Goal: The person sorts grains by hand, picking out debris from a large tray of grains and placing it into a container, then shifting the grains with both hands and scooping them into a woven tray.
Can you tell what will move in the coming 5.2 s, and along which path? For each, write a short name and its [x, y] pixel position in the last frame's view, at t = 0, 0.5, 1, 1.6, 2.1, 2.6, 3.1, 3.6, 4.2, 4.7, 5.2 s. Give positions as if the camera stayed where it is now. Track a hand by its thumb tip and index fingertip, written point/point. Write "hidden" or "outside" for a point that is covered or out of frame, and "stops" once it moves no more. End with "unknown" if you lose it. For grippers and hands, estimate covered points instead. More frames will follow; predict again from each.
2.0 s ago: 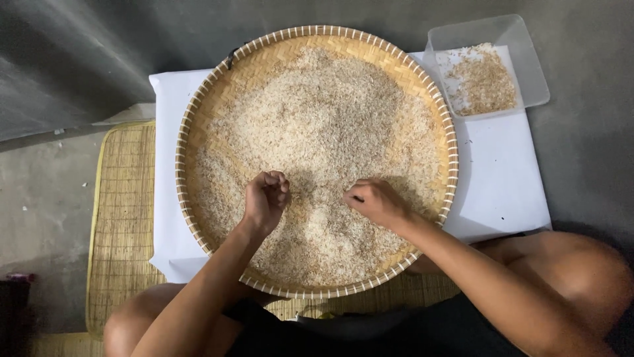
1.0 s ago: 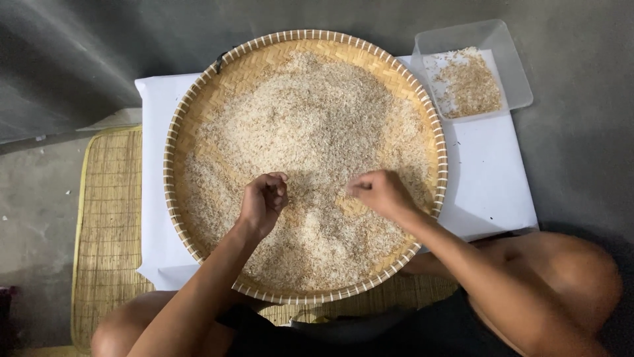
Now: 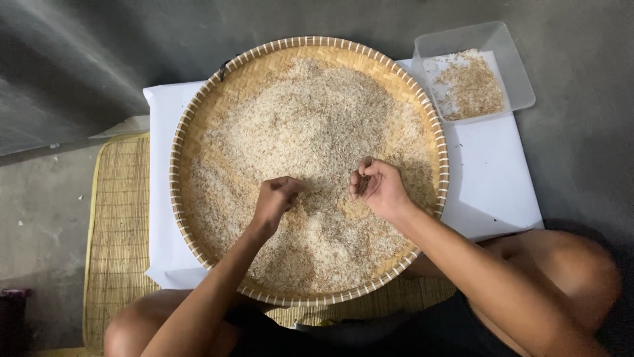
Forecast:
left hand: [301, 189]/[306, 190] [317, 194]/[318, 194] [308, 196]/[308, 195] [297, 206]/[295, 196] [296, 210]/[296, 212] [289, 201]/[290, 201] [287, 206]/[286, 210] [286, 186]/[287, 190] [297, 196]/[304, 194] [305, 208]/[304, 202] [294, 210]/[293, 207]
right hand: [364, 168]/[362, 169] [337, 195]/[330, 191] [342, 177]/[340, 175] [352, 170]/[347, 167] [349, 172]/[345, 168] [350, 171]/[346, 166] [348, 174]/[342, 170] [335, 200]/[332, 199] [334, 191]/[329, 189] [336, 181]/[334, 183] [334, 185]/[333, 190]

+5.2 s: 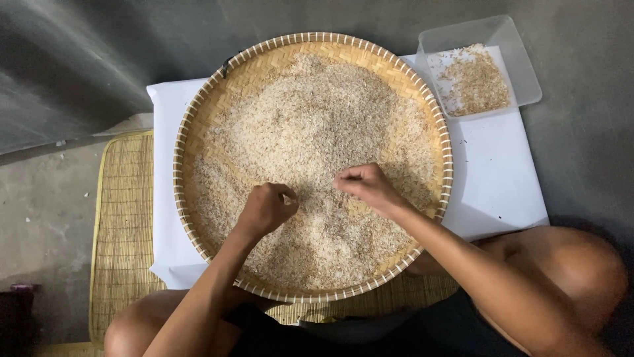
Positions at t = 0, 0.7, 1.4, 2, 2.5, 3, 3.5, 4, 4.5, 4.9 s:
left hand: [296, 206]/[295, 204] [286, 186]/[286, 186] [295, 182]/[306, 174] [293, 183]/[305, 173] [305, 186]/[311, 187] [324, 204]/[326, 196] [300, 191]/[300, 195] [302, 204]/[305, 203] [308, 192]/[312, 190] [324, 198]/[324, 195]
right hand: [336, 182]/[335, 187] [332, 206]/[332, 205] [346, 209]/[340, 205] [360, 173]/[361, 177] [350, 179]/[343, 179] [346, 180]/[343, 179] [350, 187]/[347, 189] [352, 190]/[343, 189] [338, 193]/[338, 193] [343, 180]/[352, 194]

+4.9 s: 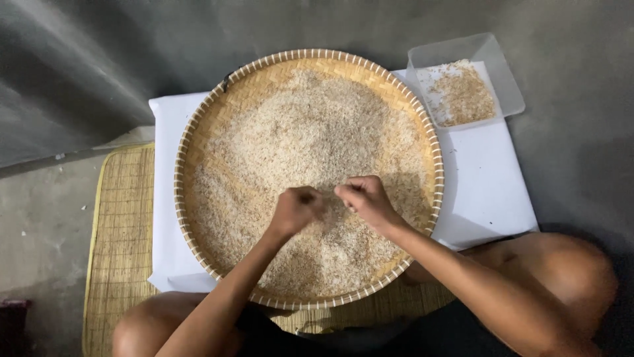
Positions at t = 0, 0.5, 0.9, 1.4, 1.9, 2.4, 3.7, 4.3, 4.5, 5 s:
pile of rice grains: [311, 167] [311, 167] [311, 167] [311, 167] [318, 169] [324, 176] [317, 173] [319, 162] [317, 157] [315, 166]
left hand: [322, 208]/[322, 206] [318, 142]/[317, 154] [479, 42]/[464, 46] [253, 96]/[248, 92] [279, 113]/[290, 124] [262, 113]/[263, 105] [297, 182]/[317, 143] [285, 180]/[282, 152] [262, 181]/[253, 165] [307, 243]/[303, 246]
right hand: [341, 190]/[350, 204] [372, 134]/[377, 150] [481, 38]/[475, 49] [388, 83]/[382, 80] [337, 116]/[334, 115] [357, 96]/[356, 89] [343, 187]/[332, 136] [368, 160]/[367, 139] [401, 157]/[406, 152] [361, 238]/[372, 251]

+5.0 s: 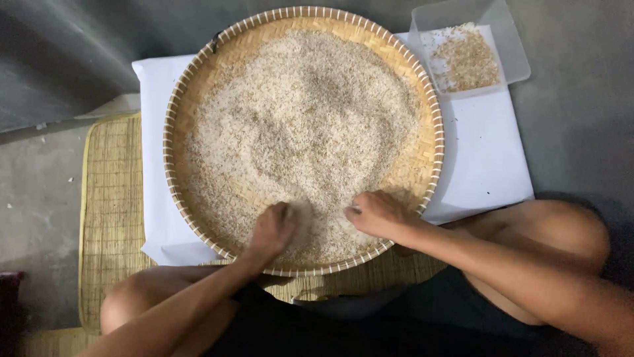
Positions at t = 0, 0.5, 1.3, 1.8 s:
left hand: [297, 215]/[294, 218] [311, 223]/[318, 232] [288, 211]/[291, 214] [302, 189]/[322, 193]
right hand: [351, 210]/[362, 222] [345, 210]/[358, 222] [374, 191]/[376, 194] [330, 184]/[328, 183]

